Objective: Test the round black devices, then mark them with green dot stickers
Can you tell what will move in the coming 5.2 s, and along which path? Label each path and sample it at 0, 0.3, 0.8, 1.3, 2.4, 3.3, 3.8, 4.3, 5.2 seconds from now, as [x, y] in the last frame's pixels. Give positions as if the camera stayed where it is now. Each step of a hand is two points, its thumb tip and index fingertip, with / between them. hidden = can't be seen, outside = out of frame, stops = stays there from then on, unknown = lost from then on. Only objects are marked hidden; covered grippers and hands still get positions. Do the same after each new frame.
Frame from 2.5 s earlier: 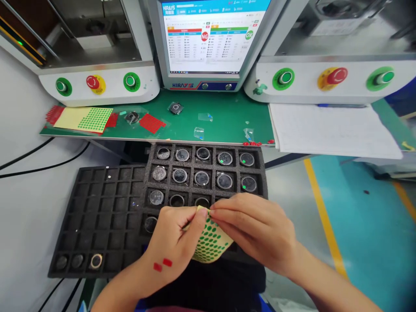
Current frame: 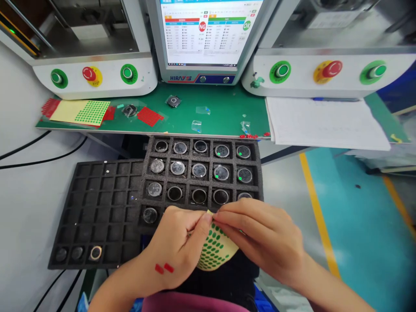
yellow sheet of green dot stickers: [214, 246] [217, 254] [206, 288] [193, 292] [235, 211] [228, 192] [223, 194] [216, 195] [189, 177]
left hand: [211, 212]/[195, 244] [214, 212]/[199, 245] [220, 224]/[191, 247] [224, 234]/[193, 251] [219, 226]/[236, 236] [218, 238]/[255, 237] [218, 240]/[254, 238] [220, 242]/[256, 242] [172, 204]/[178, 203]
right hand: [222, 219]/[215, 221] [228, 230]/[216, 227] [232, 245]/[219, 244] [233, 251]/[223, 253] [265, 216]/[253, 218] [245, 241]/[235, 236] [247, 245]/[234, 240] [248, 256]/[234, 246] [250, 198]/[246, 203]

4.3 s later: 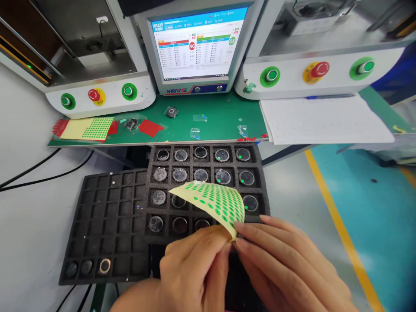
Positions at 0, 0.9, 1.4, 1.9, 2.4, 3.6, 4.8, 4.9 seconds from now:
yellow sheet of green dot stickers: [214, 200] [190, 184] [164, 174] [183, 188] [189, 190] [186, 191] [178, 185] [178, 185]
left hand: [220, 245]/[252, 243] [175, 211]/[180, 209] [168, 195]/[164, 196] [192, 215]/[196, 211] [200, 217]/[205, 214] [201, 215]/[217, 221] [172, 199]/[176, 200] [167, 197]/[170, 200]
right hand: [249, 258]/[235, 249] [250, 201]/[247, 206] [224, 202]/[224, 207] [209, 221]/[204, 223] [211, 220]/[205, 221] [211, 221]/[205, 224] [241, 215]/[240, 220] [238, 220]/[237, 227]

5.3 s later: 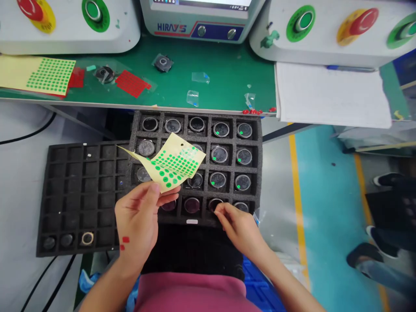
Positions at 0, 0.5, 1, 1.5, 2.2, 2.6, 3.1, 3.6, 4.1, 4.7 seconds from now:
yellow sheet of green dot stickers: [169, 163] [176, 164] [181, 173] [179, 174] [165, 170] [169, 169] [170, 171] [175, 174] [175, 171] [165, 167]
green dot sticker: hidden hidden hidden hidden [195, 209] [188, 211] [187, 212] hidden hidden [186, 210]
left hand: [161, 181]/[165, 183] [177, 191]/[179, 191] [198, 204]/[206, 199] [198, 206]/[211, 204] [153, 181]/[157, 185] [159, 179]/[164, 183] [163, 185]/[167, 189] [183, 208]/[192, 216] [185, 207]/[192, 218] [147, 181]/[144, 175]
right hand: [217, 210]/[216, 217] [219, 203]/[220, 207] [207, 208]/[200, 210] [207, 210]/[204, 214] [197, 205]/[196, 213] [190, 209]/[187, 215] [194, 205]/[198, 218] [197, 206]/[190, 210] [201, 206]/[196, 212] [194, 184]/[193, 191]

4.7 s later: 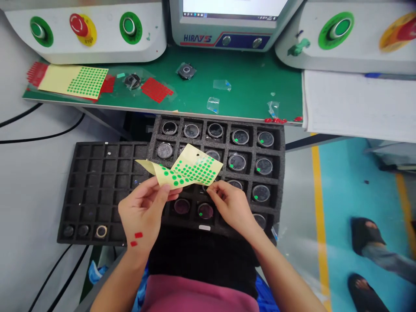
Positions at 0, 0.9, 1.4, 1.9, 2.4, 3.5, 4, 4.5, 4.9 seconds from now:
yellow sheet of green dot stickers: [187, 170] [207, 173] [200, 174] [204, 180] [214, 192] [221, 188] [220, 186] [220, 186] [215, 184]
left hand: [169, 181]/[167, 175] [207, 217]/[224, 211] [208, 220]/[220, 224] [205, 216]/[219, 225] [216, 219]/[211, 247] [231, 211]/[217, 248] [234, 212]/[218, 250] [231, 213]/[217, 253] [227, 209]/[212, 246]
right hand: [211, 189]/[209, 195] [223, 207]/[220, 209] [223, 215]/[220, 220] [223, 220]/[215, 220] [233, 237]/[219, 233] [237, 230]/[229, 231] [239, 231]/[233, 234] [241, 231]/[234, 234] [238, 232]/[225, 228]

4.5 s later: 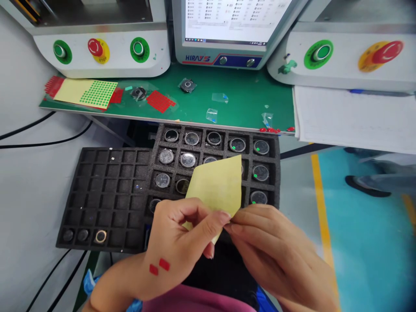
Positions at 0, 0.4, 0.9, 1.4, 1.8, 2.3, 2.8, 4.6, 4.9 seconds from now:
yellow sheet of green dot stickers: [216, 187] [213, 186] [214, 197] [215, 198] [207, 204] [160, 201] [182, 204] [230, 193] [240, 212]
green dot sticker: hidden hidden hidden hidden [220, 233] [210, 164] [204, 164] stops
left hand: [226, 211]/[213, 247] [222, 208]/[209, 241] [226, 211]/[202, 244] [230, 212]/[206, 244] [216, 206]/[198, 234] [167, 180]/[168, 184] [175, 190]/[175, 193] [217, 211]/[221, 208] [223, 217]/[233, 224]
right hand: [234, 228]/[227, 228] [232, 229]/[220, 225] [246, 256]/[216, 237] [252, 260]/[222, 242] [239, 233]/[221, 228] [212, 166]/[213, 172] [207, 164]/[210, 168] [240, 229]/[221, 223] [258, 242]/[234, 230]

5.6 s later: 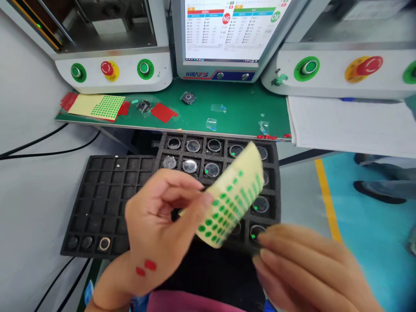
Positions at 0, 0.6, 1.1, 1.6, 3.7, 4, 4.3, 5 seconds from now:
yellow sheet of green dot stickers: [229, 198] [224, 195] [198, 209] [188, 211] [212, 189] [208, 190] [204, 190] [203, 193]
left hand: [209, 191]/[204, 191] [227, 224]/[232, 217] unknown
right hand: [247, 257]/[237, 256] [245, 195]/[243, 186] [240, 224]/[235, 225] [244, 238]/[234, 236] [244, 244]/[224, 236] [252, 258]/[224, 240] [243, 245]/[225, 237] [236, 226]/[228, 227]

